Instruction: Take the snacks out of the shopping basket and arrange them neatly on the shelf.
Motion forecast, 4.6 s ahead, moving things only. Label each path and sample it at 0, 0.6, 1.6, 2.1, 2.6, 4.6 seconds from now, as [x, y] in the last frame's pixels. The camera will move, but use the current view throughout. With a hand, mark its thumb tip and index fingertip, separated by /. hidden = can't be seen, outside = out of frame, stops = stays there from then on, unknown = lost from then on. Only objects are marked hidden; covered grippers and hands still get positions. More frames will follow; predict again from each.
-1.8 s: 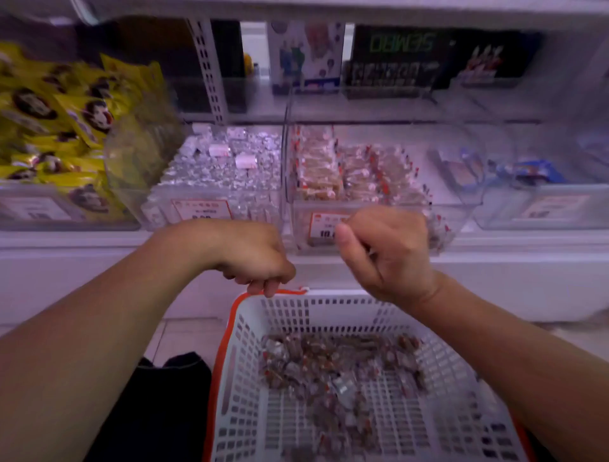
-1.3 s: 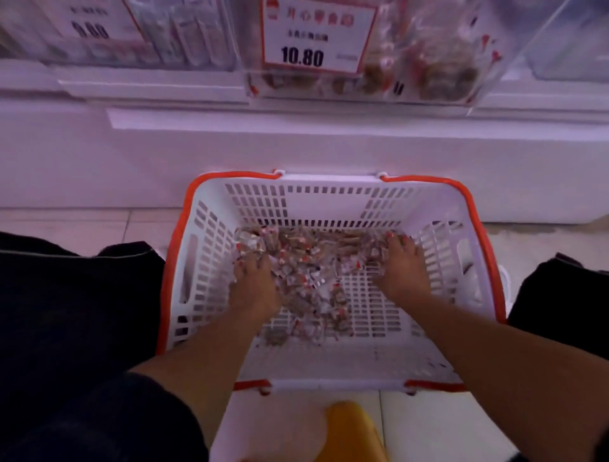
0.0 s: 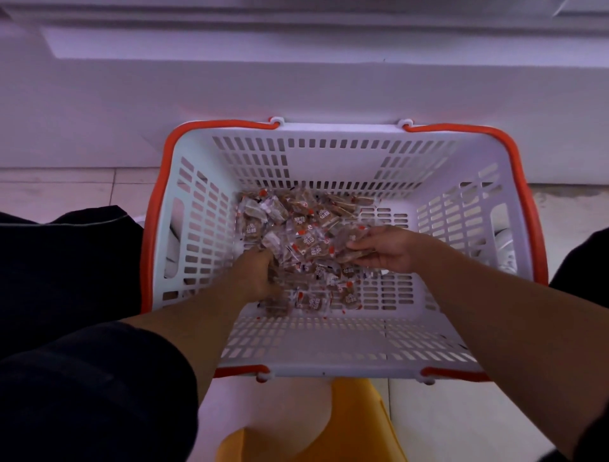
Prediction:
bunch of clear-wrapped brown snacks: [348, 248] [339, 262] hidden hidden hidden outside
left hand: [279, 293]/[270, 271] [317, 270]/[318, 281] unknown
right hand: [348, 249]/[344, 242] [379, 260]/[373, 252] unknown

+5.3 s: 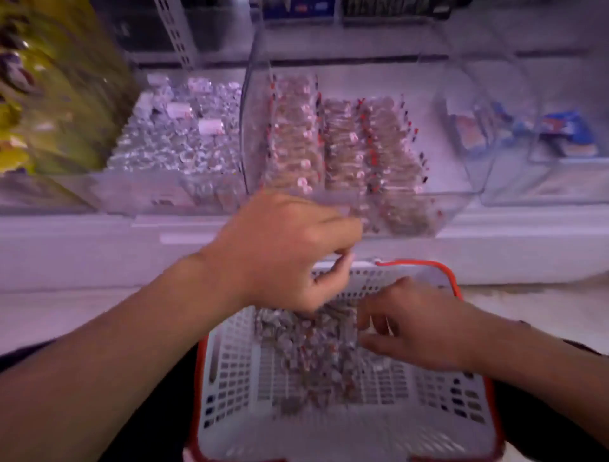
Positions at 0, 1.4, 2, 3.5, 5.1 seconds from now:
bunch of clear-wrapped brown snacks: hidden [343, 390] [352, 394] [360, 145] [351, 127]
left hand: [348, 249]/[337, 253] [353, 397]/[336, 393] [333, 386]/[331, 389] [355, 107]/[360, 112] [352, 87]/[340, 89]
right hand: [359, 342]/[363, 332] [350, 391]/[352, 376] [368, 385]/[376, 388] [372, 150]/[395, 67] [350, 153]/[340, 97]

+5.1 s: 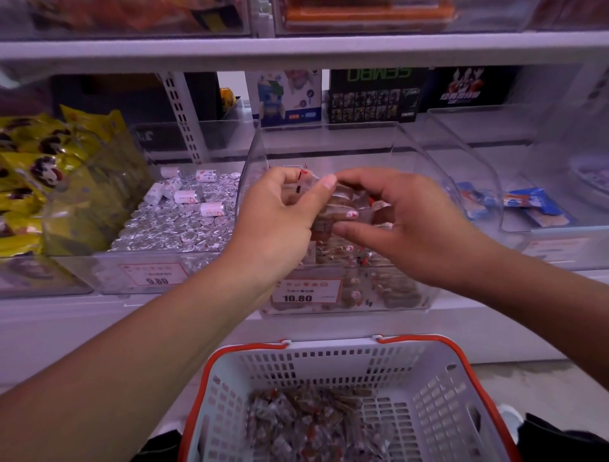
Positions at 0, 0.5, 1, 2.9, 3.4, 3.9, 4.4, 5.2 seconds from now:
bunch of clear-wrapped brown snacks: [333, 208] hidden hidden hidden hidden [289, 251] [289, 251] hidden

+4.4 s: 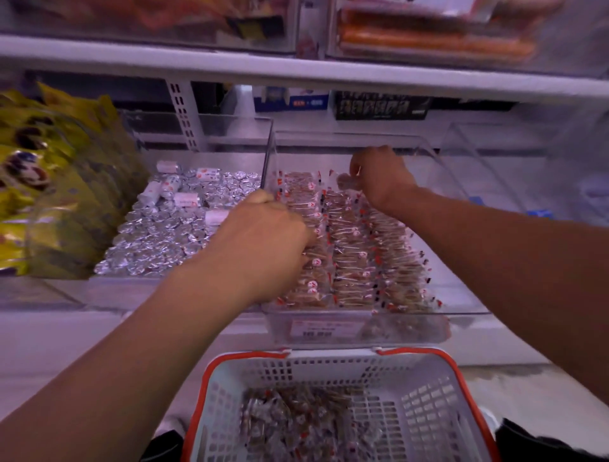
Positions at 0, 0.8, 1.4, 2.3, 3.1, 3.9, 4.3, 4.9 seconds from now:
bunch of clear-wrapped brown snacks: hidden hidden hidden [313, 442] [359, 434] [392, 310] [394, 284] [341, 186]
left hand: [312, 253]/[309, 241] [325, 239]/[318, 238] outside/[272, 447] [276, 442]/[273, 450] [347, 418]/[358, 396] [393, 292]/[382, 279] [367, 254]/[378, 263] [309, 251]/[307, 226]
right hand: [344, 179]/[358, 175] [358, 186]/[352, 168] outside/[362, 458] [332, 447]/[344, 434] outside/[394, 415] [384, 346]/[400, 245] [372, 320]/[375, 249] [340, 201]/[350, 172]

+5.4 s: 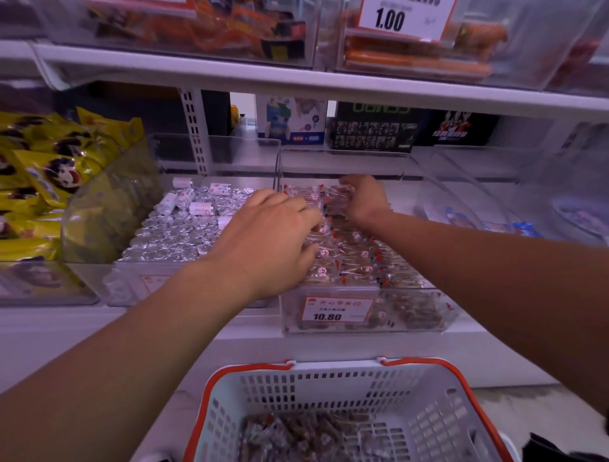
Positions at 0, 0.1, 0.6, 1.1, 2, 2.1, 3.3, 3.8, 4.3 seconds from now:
bunch of clear-wrapped brown snacks: hidden hidden hidden hidden outside outside [357, 452] [407, 329] [393, 311]
left hand: [324, 240]/[321, 220] [323, 240]/[321, 221] [340, 241]/[325, 249] outside outside outside [330, 438]/[326, 457] [419, 314]/[433, 341] [438, 384]/[424, 348]
right hand: [348, 206]/[344, 178] [351, 207]/[338, 188] [365, 187]/[367, 180] outside outside outside [390, 455]/[386, 436] [431, 356]/[415, 302] [401, 336]/[367, 260]

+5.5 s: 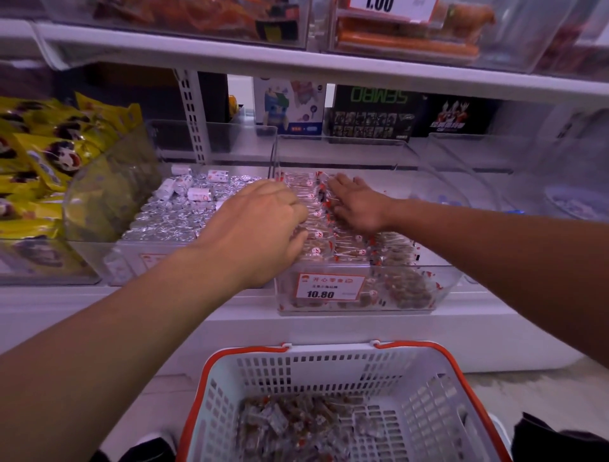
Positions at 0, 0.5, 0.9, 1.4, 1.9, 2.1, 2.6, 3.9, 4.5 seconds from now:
bunch of clear-wrapped brown snacks: [335, 200] [337, 199] [350, 204] stops
bunch of clear-wrapped brown snacks: hidden hidden hidden hidden [292, 420] [300, 419] [315, 444] [380, 293] [383, 271]
left hand: [312, 225]/[306, 216] [313, 225]/[309, 213] [343, 328]/[326, 343] [291, 451]/[242, 434] [281, 414]/[253, 417] [288, 420]/[265, 416] [299, 458]/outside [379, 291]/[414, 304] [444, 316]/[435, 302]
right hand: [331, 212]/[328, 175] [344, 205]/[332, 171] [413, 246]/[402, 243] [353, 459]/[392, 414] [295, 414]/[320, 403] [315, 435]/[324, 418] [352, 449]/[350, 447] [419, 322]/[403, 283] [405, 289]/[381, 239]

